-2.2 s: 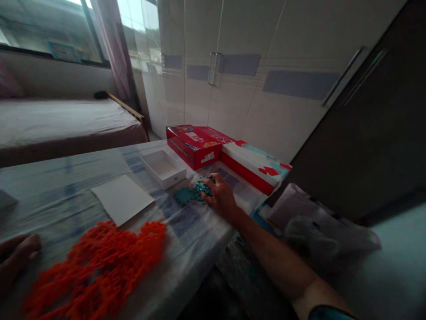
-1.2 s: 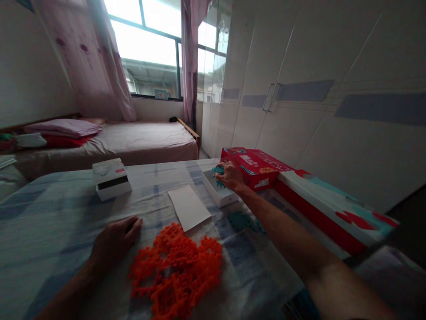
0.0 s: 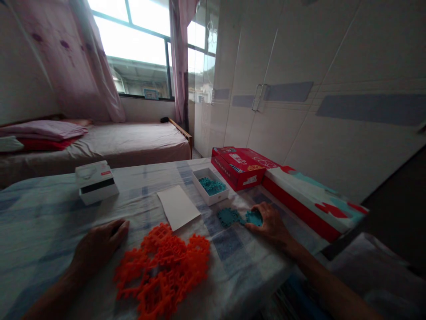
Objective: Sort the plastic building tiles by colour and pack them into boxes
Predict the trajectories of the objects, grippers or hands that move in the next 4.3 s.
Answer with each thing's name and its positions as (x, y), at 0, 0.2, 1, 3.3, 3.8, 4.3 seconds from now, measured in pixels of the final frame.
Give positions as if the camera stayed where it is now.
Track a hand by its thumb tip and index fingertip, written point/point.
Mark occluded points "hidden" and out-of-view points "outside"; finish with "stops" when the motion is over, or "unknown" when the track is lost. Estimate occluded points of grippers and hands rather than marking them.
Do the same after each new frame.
small stack of teal tiles: (254, 218) (248, 198) (216, 187) (212, 189) hidden hidden
small stack of teal tiles: (227, 216) (227, 216) (227, 216) (228, 213) (214, 176) (212, 184)
right hand: (249, 224)/(252, 213) (239, 203)/(245, 194) (222, 184)/(218, 184) (227, 220)/(228, 209) (216, 180)/(218, 171) (209, 201)/(210, 201)

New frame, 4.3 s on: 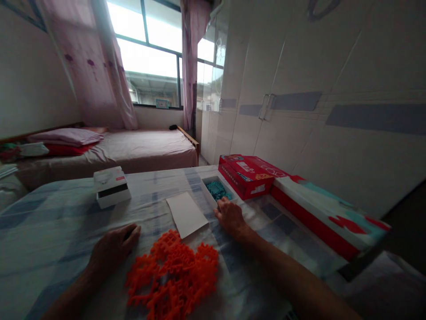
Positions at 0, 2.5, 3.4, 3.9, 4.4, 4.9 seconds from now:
wide white box: (219, 193) (288, 218) (282, 212) (280, 218) stops
large white box lid: (187, 214) (293, 209) (287, 206) (284, 212) stops
narrow white box: (113, 194) (113, 194) (113, 194) (113, 194) (113, 194) (122, 196)
right hand: (216, 209)/(218, 209) (316, 225)/(314, 230) (283, 215)/(286, 206) (231, 255)/(229, 225) (133, 221)/(125, 206) (129, 198)/(128, 199)

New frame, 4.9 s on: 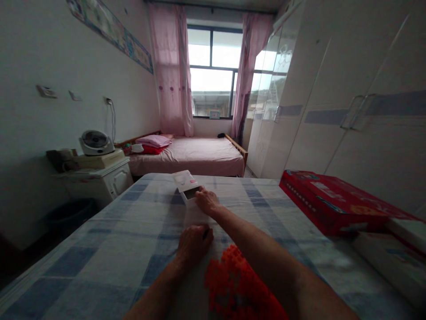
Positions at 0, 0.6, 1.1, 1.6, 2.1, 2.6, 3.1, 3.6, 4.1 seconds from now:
narrow white box: (193, 195) (277, 225) (289, 227) stops
small white lid with red label: (184, 180) (219, 208) stops
bunch of orange tiles: (284, 310) (284, 310) (284, 310) (268, 282) (289, 211) (287, 226) (295, 231) stops
bunch of orange tiles: hidden (254, 263) (254, 263) (254, 263) (254, 263) (254, 263) (254, 263) (254, 263) (267, 266)
right hand: (200, 199)/(197, 199) (303, 243)/(298, 244) outside/(245, 296) (265, 299)/(252, 256) (288, 216)/(282, 198) (285, 214)/(279, 209) (292, 232)/(286, 225) (243, 282)/(233, 246) (252, 255)/(246, 254)

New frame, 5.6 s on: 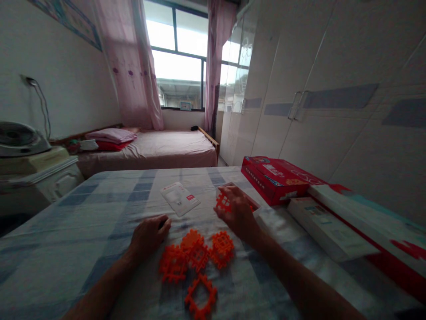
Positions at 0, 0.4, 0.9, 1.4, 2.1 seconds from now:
bunch of orange tiles: (224, 204) (232, 199) stops
bunch of orange tiles: (195, 249) (195, 249) (195, 241) (239, 189) (236, 198)
right hand: (217, 208)/(217, 190) (215, 202)/(218, 186) (191, 259)/(189, 233) (230, 188)/(235, 188) (232, 252)/(222, 233)

